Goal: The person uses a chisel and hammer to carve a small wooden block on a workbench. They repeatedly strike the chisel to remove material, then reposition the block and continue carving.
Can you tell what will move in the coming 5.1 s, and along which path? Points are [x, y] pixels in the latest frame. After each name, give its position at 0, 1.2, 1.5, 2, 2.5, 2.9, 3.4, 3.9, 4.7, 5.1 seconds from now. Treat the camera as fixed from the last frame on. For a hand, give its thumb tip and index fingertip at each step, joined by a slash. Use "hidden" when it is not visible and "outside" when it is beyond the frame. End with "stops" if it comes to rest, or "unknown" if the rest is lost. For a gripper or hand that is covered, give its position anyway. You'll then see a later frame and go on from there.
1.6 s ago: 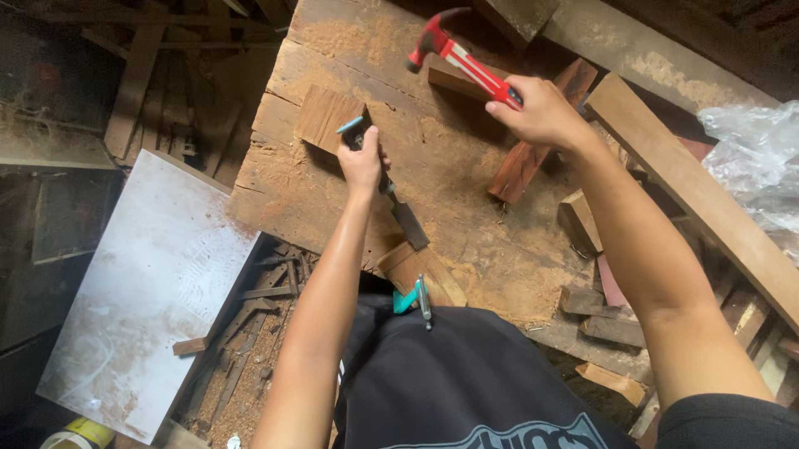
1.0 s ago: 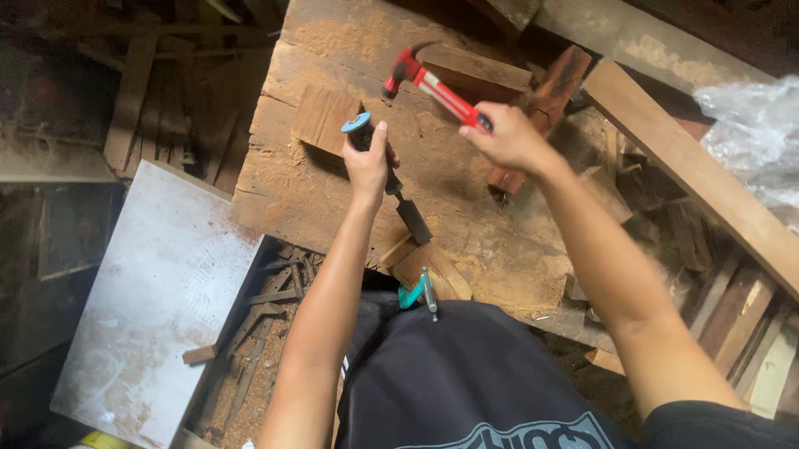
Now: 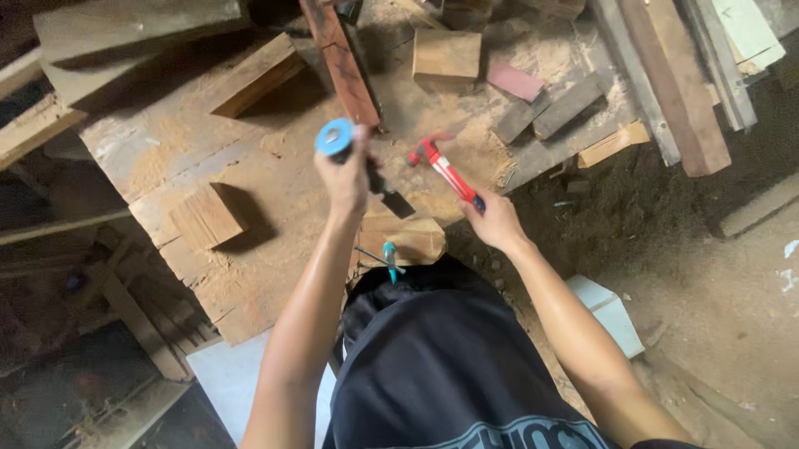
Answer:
red claw hammer: [459, 186] [456, 287] [453, 281] [460, 286] [476, 251] [476, 251] [488, 257] [472, 190] [438, 105] [431, 106]
chisel with blue cap: [371, 178] [336, 203] [324, 212] [304, 232] [302, 238] [298, 244] [263, 103] stops
left hand: [362, 130]/[363, 138] [272, 200]/[290, 198] [282, 205]/[300, 199] [282, 206]/[302, 200] [280, 208]/[302, 205] [275, 208]/[292, 203] [276, 196]/[286, 190] [294, 178]/[302, 171] [351, 220]/[344, 209] [354, 220]/[349, 203]
right hand: [461, 204]/[465, 188] [453, 300]/[459, 281] [455, 295]/[457, 276] [461, 300]/[463, 283] [469, 265]/[474, 248] [471, 265]/[477, 248] [490, 264]/[495, 257] [471, 209]/[473, 202] [445, 116]/[447, 119] [447, 117]/[441, 101]

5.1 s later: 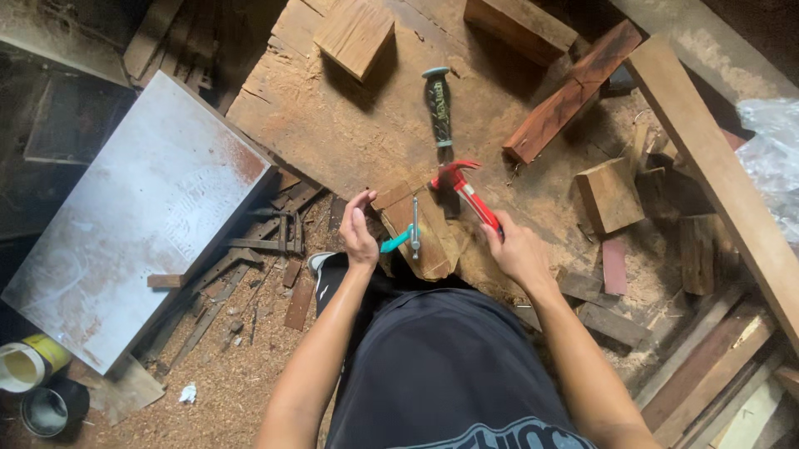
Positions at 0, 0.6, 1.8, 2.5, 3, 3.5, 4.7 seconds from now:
red claw hammer: [484, 212] [515, 199] [501, 188] [470, 214] [508, 183] [517, 186] [472, 214]
left hand: [356, 211]/[365, 195] [346, 228]/[349, 217] [348, 223]/[354, 223] [338, 231]/[356, 222] [340, 231]/[356, 224] [340, 232]/[359, 227] [339, 227]/[364, 224]
right hand: [485, 230]/[492, 216] [515, 213]/[505, 220] [506, 194]/[502, 198] [476, 216]/[472, 220] [507, 197]/[503, 206] [496, 200]/[505, 203] [475, 241]/[479, 225]

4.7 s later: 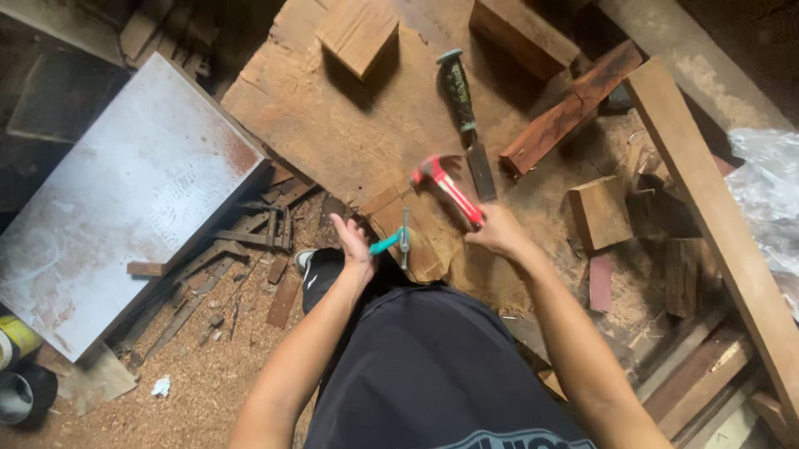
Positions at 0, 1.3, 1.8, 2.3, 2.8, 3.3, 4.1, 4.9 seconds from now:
red claw hammer: [466, 206] [482, 162] [461, 198] [495, 168] [493, 163] [467, 165] [480, 185] [455, 219]
chisel with blue cap: [467, 126] [467, 126] [467, 126] [467, 126] [467, 126] [467, 126] [467, 126] [469, 19]
left hand: [331, 212]/[355, 211] [329, 213]/[349, 214] [330, 214]/[352, 214] [331, 213]/[346, 214] [331, 215]/[345, 215] [328, 213]/[347, 213] [394, 100]/[385, 95] [420, 26]/[410, 23]
right hand: [467, 233]/[472, 218] [477, 196]/[482, 183] [473, 223]/[474, 214] [487, 200]/[491, 197] [478, 193]/[486, 186] [467, 192]/[474, 183] [467, 206]/[475, 211] [441, 223]/[443, 229]

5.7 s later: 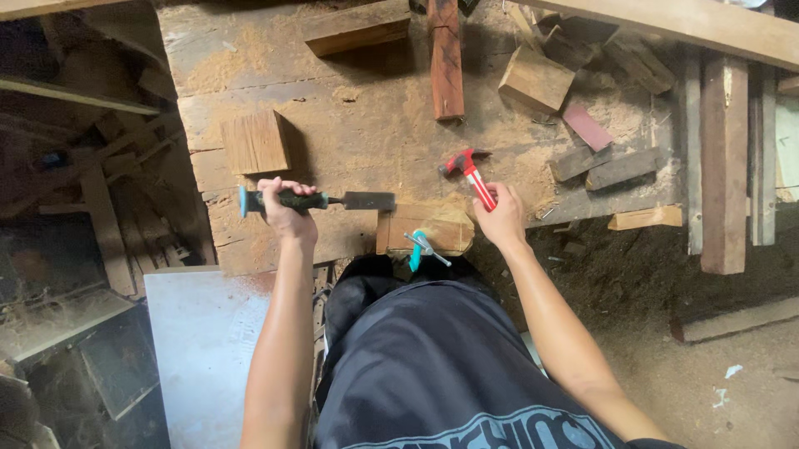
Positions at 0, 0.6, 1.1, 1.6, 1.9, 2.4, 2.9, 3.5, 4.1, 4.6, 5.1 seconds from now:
chisel with blue cap: [320, 201] [321, 196] [349, 168] stops
teal C-clamp: [418, 249] [418, 249] [415, 251] [411, 254] [412, 257] [415, 255] [418, 244] [420, 242] [428, 237] stops
left hand: [276, 181]/[280, 188] [278, 169]/[276, 177] [313, 171]/[305, 167] [399, 220]/[385, 192] [398, 220]/[383, 193] [399, 219]/[387, 192] [399, 217]/[385, 191] [405, 212]/[388, 182] [437, 250]/[432, 216] [430, 240]/[434, 217] [436, 246]/[430, 227]
right hand: [477, 201]/[486, 189] [476, 200]/[485, 186] [422, 252]/[421, 233] [403, 255]/[419, 249] [406, 265]/[418, 255] [411, 276]/[423, 247] [406, 257]/[432, 237] [441, 235]/[427, 228] [444, 219]/[429, 209] [448, 223]/[437, 188] [441, 246]/[432, 201]

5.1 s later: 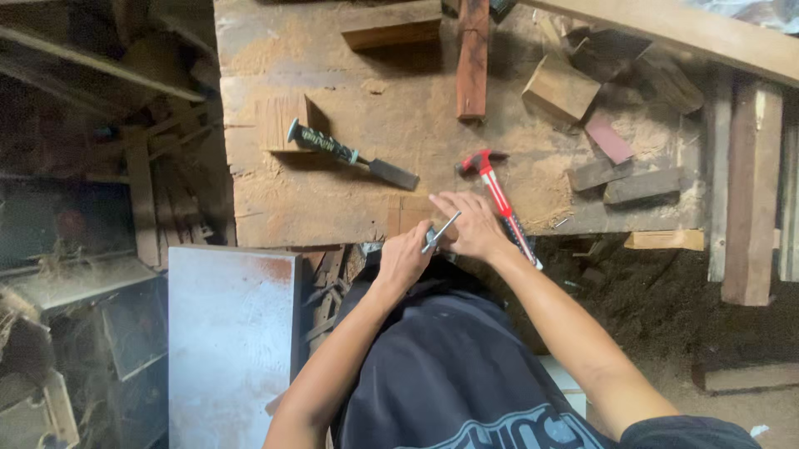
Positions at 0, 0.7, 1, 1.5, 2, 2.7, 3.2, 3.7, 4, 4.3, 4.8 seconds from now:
teal C-clamp: [431, 237] [425, 240] [425, 244] [423, 245] [421, 243] [412, 241] [406, 242] [339, 211] [337, 201] [328, 195] [328, 195]
small carved wooden block: [429, 216] [432, 215] [432, 215] [428, 215] [431, 216] [427, 213] [452, 195] [448, 204] [453, 206] [442, 209] [425, 207]
left hand: [433, 245]/[428, 225] [433, 239]/[425, 228] [433, 242]/[429, 230] [431, 246]/[432, 233] [438, 243]/[429, 232] [437, 241]/[420, 240] [412, 222]/[401, 243] [284, 194]/[307, 209] [307, 191]/[318, 203] [408, 209]/[389, 190] [403, 222]/[398, 192]
right hand: [439, 246]/[433, 200] [439, 246]/[433, 195] [441, 246]/[434, 195] [437, 245]/[433, 195] [438, 250]/[434, 197] [438, 244]/[434, 196] [453, 230]/[482, 170] [447, 227]/[472, 182] [464, 191]/[471, 183] [434, 225]/[463, 186] [431, 227]/[432, 209]

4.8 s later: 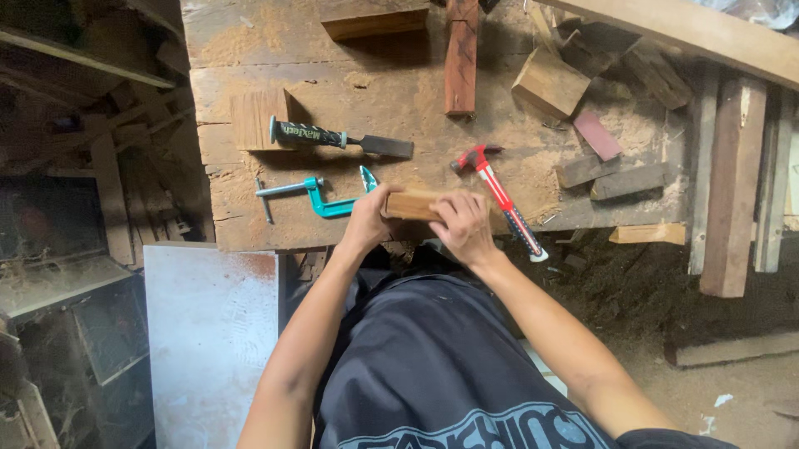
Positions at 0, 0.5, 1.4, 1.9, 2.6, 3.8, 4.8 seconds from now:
chisel with blue cap: [342, 140] [342, 140] [347, 142] [342, 159] [355, 185] [375, 200] [389, 201]
small carved wooden block: [427, 206] [424, 190] [437, 191] stops
left hand: [403, 219]/[397, 189] [391, 202]/[374, 172] [310, 132]/[275, 126] [325, 133]/[328, 144] [321, 165]/[305, 153] [355, 161]/[336, 160] [385, 163]/[361, 167]
right hand: [432, 225]/[434, 208] [444, 209]/[461, 166] [488, 205]/[506, 187] [492, 201]/[504, 190] [496, 197]/[505, 186] stops

